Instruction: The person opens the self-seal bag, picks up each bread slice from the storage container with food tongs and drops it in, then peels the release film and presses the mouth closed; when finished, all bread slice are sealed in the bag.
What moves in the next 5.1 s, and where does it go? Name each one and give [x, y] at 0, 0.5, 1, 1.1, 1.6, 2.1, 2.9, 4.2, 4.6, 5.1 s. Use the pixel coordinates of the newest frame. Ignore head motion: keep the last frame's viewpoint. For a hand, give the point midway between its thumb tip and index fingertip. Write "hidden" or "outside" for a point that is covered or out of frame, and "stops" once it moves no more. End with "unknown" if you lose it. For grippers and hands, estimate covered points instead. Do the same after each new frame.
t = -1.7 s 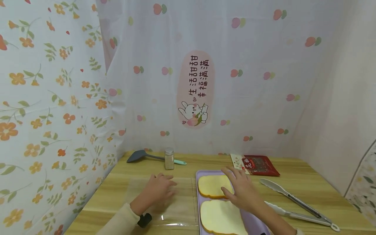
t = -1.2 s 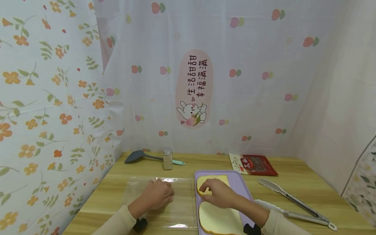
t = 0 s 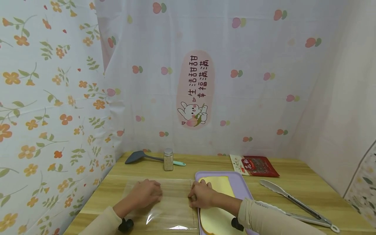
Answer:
left hand: [163, 199] [158, 202] [157, 196] [157, 196] [156, 193] [156, 190] [153, 199] [149, 194] [150, 194] [150, 197]
right hand: [190, 204] [191, 205] [189, 203] [189, 204] [181, 204] [183, 204] [182, 199] [185, 202] [181, 204] [181, 209]

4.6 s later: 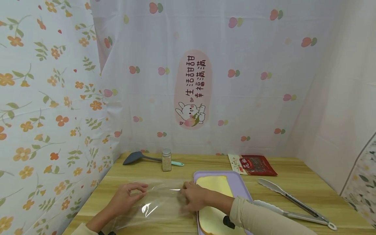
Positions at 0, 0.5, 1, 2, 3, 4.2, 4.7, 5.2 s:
left hand: [148, 195] [148, 198] [150, 196] [150, 201] stops
right hand: [180, 204] [180, 209] [180, 210] [179, 214] [216, 210] [286, 202] [287, 203] [282, 202]

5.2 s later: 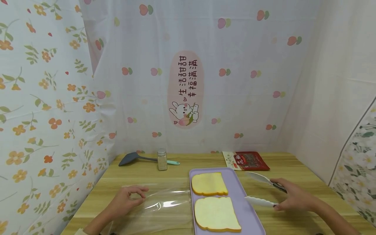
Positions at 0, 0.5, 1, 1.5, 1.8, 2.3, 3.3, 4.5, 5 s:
metal food tongs with white tips: [283, 189] [269, 198] [265, 200] [260, 200] [255, 198] [255, 198] [256, 194] [235, 188] [226, 188]
pale white bread slice: [216, 214] [216, 214] [216, 214] [216, 214] [216, 214] [216, 214] [213, 208] [195, 207] [184, 204]
right hand: [274, 194] [264, 208] [259, 210] [254, 210] [250, 210] [249, 210] [249, 207] [229, 200] [218, 200]

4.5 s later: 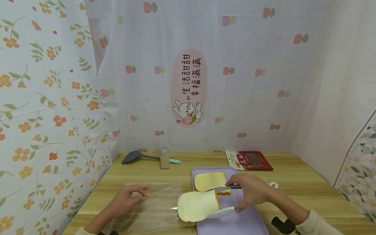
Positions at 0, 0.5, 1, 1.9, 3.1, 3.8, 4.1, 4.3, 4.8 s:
metal food tongs with white tips: [239, 187] [229, 187] [220, 188] [207, 189] [205, 189] [206, 188] [207, 187] [211, 188] [232, 187]
pale white bread slice: [198, 206] [186, 203] [178, 203] [165, 205] stops
right hand: [232, 199] [221, 199] [211, 199] [198, 199] [197, 200] [198, 200] [200, 200] [204, 201] [225, 199]

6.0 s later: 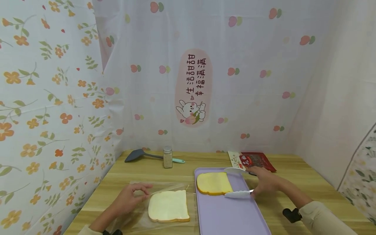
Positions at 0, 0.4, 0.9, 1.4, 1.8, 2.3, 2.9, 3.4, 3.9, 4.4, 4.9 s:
metal food tongs with white tips: [255, 174] [251, 173] [248, 173] [250, 176] [253, 180] [250, 187] [236, 192] [224, 191] [216, 191] [212, 190] [212, 190]
yellow bread slice: [214, 183] [214, 183] [214, 184] [214, 184] [214, 188] [209, 196] [194, 207] [182, 206] [172, 205] [169, 205] [169, 205]
right hand: [250, 184] [247, 182] [243, 183] [244, 184] [246, 188] [244, 197] [229, 203] [216, 202] [207, 202] [203, 201] [203, 202]

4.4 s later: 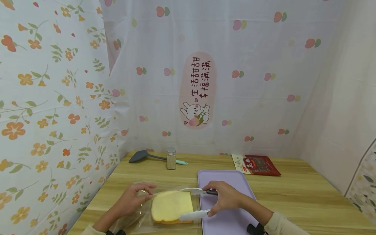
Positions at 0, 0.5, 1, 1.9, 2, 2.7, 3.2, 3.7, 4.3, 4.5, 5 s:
metal food tongs with white tips: [216, 193] [215, 192] [215, 193] [214, 190] [214, 190] [219, 191] [229, 193] [247, 192] [274, 198] [285, 198] [298, 199]
right hand: [206, 203] [206, 204] [205, 204] [205, 202] [205, 202] [210, 202] [221, 203] [239, 202] [265, 204] [276, 203] [289, 204]

